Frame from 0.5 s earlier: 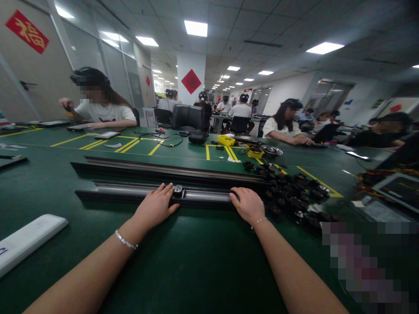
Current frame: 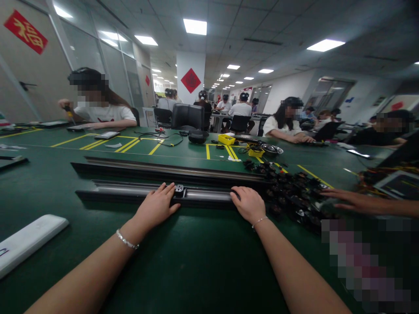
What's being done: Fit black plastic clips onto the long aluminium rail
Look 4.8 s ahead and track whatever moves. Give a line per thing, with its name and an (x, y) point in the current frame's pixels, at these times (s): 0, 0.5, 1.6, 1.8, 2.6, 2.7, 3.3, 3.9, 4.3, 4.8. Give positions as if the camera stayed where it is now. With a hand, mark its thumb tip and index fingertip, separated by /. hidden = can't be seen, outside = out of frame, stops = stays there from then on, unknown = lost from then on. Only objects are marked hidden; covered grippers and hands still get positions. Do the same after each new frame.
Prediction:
black plastic clip with metal plate: (179, 190) (181, 190) (185, 191) (185, 191) (188, 190) (188, 190) (189, 191) stops
left hand: (178, 204)/(177, 188) (180, 205)/(178, 188) (184, 205)/(180, 188) (183, 205)/(181, 188) (185, 207)/(184, 189) stops

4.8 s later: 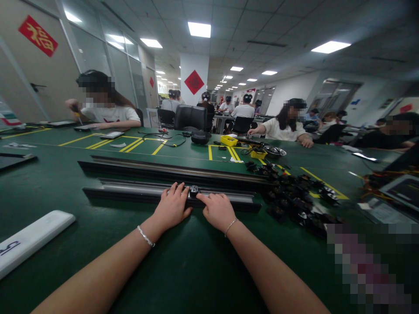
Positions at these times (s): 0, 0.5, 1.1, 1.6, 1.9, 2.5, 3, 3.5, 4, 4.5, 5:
black plastic clip with metal plate: (194, 191) (197, 191) (197, 191) (200, 192) (201, 192) (205, 193) (207, 192) (211, 192) (213, 193) (215, 193) (220, 194)
right hand: (207, 206)/(197, 196) (209, 206)/(199, 197) (210, 206)/(201, 196) (212, 206)/(203, 196) (214, 207)/(204, 197) (217, 207)/(208, 197) (220, 207)/(210, 198) (224, 208)/(214, 198) (225, 208)/(216, 199) (226, 207)/(217, 200) (230, 207)/(222, 201)

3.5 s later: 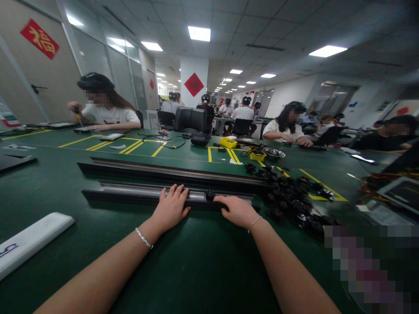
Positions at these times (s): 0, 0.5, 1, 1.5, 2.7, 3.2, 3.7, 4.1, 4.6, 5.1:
black plastic clip with metal plate: (210, 194) (213, 195) (215, 195) (219, 196) (225, 196) (228, 196) (231, 197) (233, 197) (237, 195) (238, 196)
right hand: (223, 210)/(213, 200) (224, 210)/(215, 201) (225, 209)/(217, 203) (230, 209)/(222, 203) (232, 209)/(227, 204) (234, 208)/(230, 205) (236, 208)/(235, 206) (237, 208)/(237, 206) (240, 206)/(240, 206) (241, 205)/(243, 205)

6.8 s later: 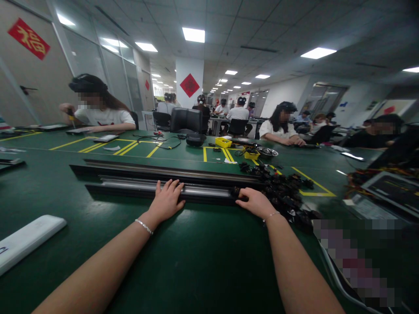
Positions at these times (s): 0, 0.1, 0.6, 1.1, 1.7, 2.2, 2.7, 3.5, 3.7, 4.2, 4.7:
black plastic clip with metal plate: (236, 192) (236, 192) (237, 191) (239, 190) (239, 190) (239, 189) (240, 189) (242, 189) (242, 189) (246, 187) (247, 187)
right hand: (238, 201)/(240, 200) (238, 201)/(241, 201) (238, 200)/(242, 200) (237, 199)/(244, 200) (237, 198)/(244, 199) (237, 197)/(244, 198) (239, 198)/(245, 198) (240, 198)/(247, 199) (240, 198)/(247, 199) (239, 188)/(247, 186) (239, 189)/(243, 186)

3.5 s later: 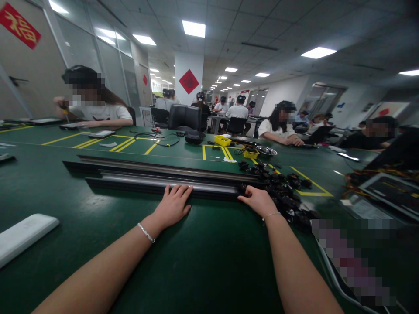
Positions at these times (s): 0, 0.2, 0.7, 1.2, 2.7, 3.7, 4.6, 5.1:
black plastic clip with metal plate: (242, 188) (242, 189) (246, 187) (246, 187) (251, 188) hidden hidden hidden
short dark aluminium rail: (170, 186) (170, 186) (170, 186) (170, 185) (172, 185) (169, 183) (156, 177) (156, 177)
right hand: (240, 198)/(246, 198) (240, 197)/(247, 198) (239, 188)/(247, 185) (238, 188)/(243, 185) (246, 189)/(248, 186) (267, 175)/(289, 166) (301, 178)/(263, 162) (271, 181)/(264, 177)

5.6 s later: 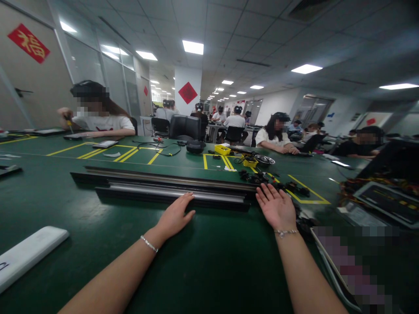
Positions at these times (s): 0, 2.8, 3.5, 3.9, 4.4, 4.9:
long aluminium rail with a row of clips: hidden (181, 222) (163, 214) (164, 210) (159, 212) (166, 211)
black plastic clip: hidden (226, 220) (212, 212) (208, 206) stops
left hand: (193, 211)/(195, 196) (157, 190)/(154, 176) (191, 223)/(194, 203) (195, 220)/(193, 201) (194, 222)/(193, 204) (207, 221)/(206, 206)
right hand: (278, 190)/(271, 186) (260, 228)/(259, 225) (236, 218)/(232, 231) (206, 204)/(206, 201) (206, 206)/(207, 206) (207, 206)/(208, 208)

